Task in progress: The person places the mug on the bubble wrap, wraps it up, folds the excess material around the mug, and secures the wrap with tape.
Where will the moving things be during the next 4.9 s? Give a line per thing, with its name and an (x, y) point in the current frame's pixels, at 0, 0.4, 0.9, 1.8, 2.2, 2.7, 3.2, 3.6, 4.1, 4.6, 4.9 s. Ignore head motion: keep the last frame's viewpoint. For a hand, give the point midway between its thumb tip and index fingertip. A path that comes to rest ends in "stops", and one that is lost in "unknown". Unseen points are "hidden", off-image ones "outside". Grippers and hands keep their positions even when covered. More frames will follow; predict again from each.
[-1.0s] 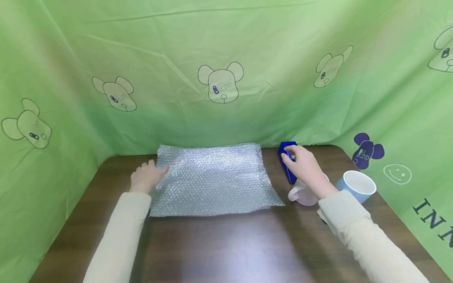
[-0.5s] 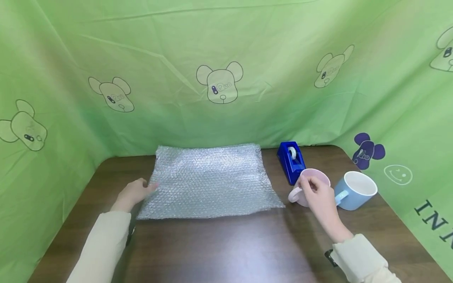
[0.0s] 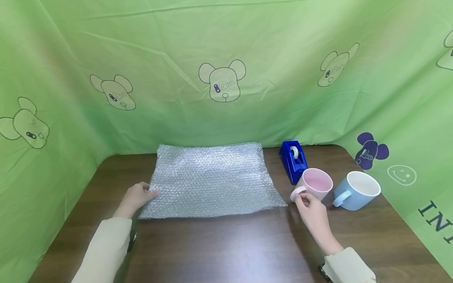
pink mug: (314, 186) (315, 185) (316, 181) (316, 183) (313, 179) (283, 164) (234, 159) (217, 164) (212, 169) stops
right hand: (303, 197) (299, 196) (298, 192) (298, 194) (295, 192) (265, 180) (216, 177) (199, 180) (195, 186) stops

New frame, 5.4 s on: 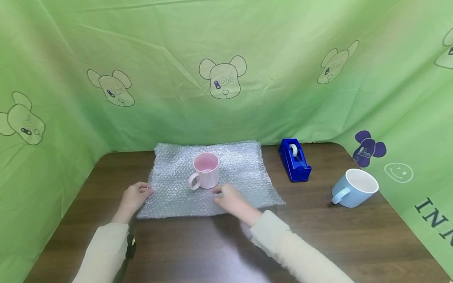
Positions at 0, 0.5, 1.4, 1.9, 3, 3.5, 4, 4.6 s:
bubble wrap sheet: (210, 181) (209, 181) (204, 181) (200, 179) stops
left hand: (153, 190) (153, 186) (155, 179) (153, 180) (153, 180) (153, 177) (153, 168) (167, 159)
right hand: (217, 196) (283, 192) (269, 166) (231, 154) (217, 177) (220, 175) (217, 172) (216, 173)

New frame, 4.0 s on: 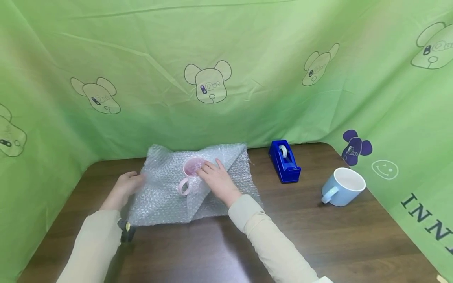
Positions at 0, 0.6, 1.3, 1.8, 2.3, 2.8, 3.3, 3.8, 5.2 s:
bubble wrap sheet: (190, 183) (190, 183) (193, 181) (196, 180) (197, 181) (196, 180) (197, 178) (198, 178) (204, 175)
left hand: (142, 175) (156, 165) (178, 161) (194, 169) (198, 167) (194, 162) stops

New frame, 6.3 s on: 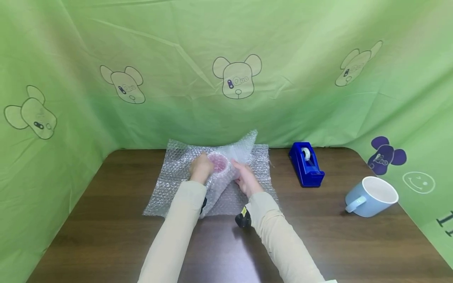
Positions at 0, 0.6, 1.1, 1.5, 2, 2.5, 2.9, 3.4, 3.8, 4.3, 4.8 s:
right hand: (239, 161) (235, 166) (234, 164) (237, 162) (235, 163) (235, 164) (236, 163) (238, 154) (233, 152) (228, 151) (227, 150)

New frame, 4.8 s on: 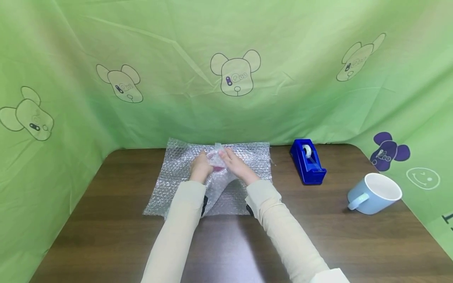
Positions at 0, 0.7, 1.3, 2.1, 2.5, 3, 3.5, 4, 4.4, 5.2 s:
bubble wrap sheet: (217, 176) (216, 177) (215, 177) (209, 181) (210, 184) (210, 183) (210, 180) stops
left hand: (213, 159) (210, 160) (210, 158) (175, 193) (182, 208) (187, 197) (192, 173) (192, 175) (196, 179) (207, 173)

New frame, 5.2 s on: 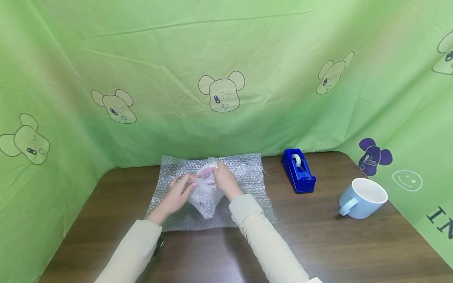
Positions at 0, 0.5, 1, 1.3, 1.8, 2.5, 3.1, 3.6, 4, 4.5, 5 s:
left hand: (200, 185) (201, 182) (207, 181) (209, 176) (213, 176) (205, 172) (210, 178) (210, 178) (212, 180) (212, 181) (211, 177)

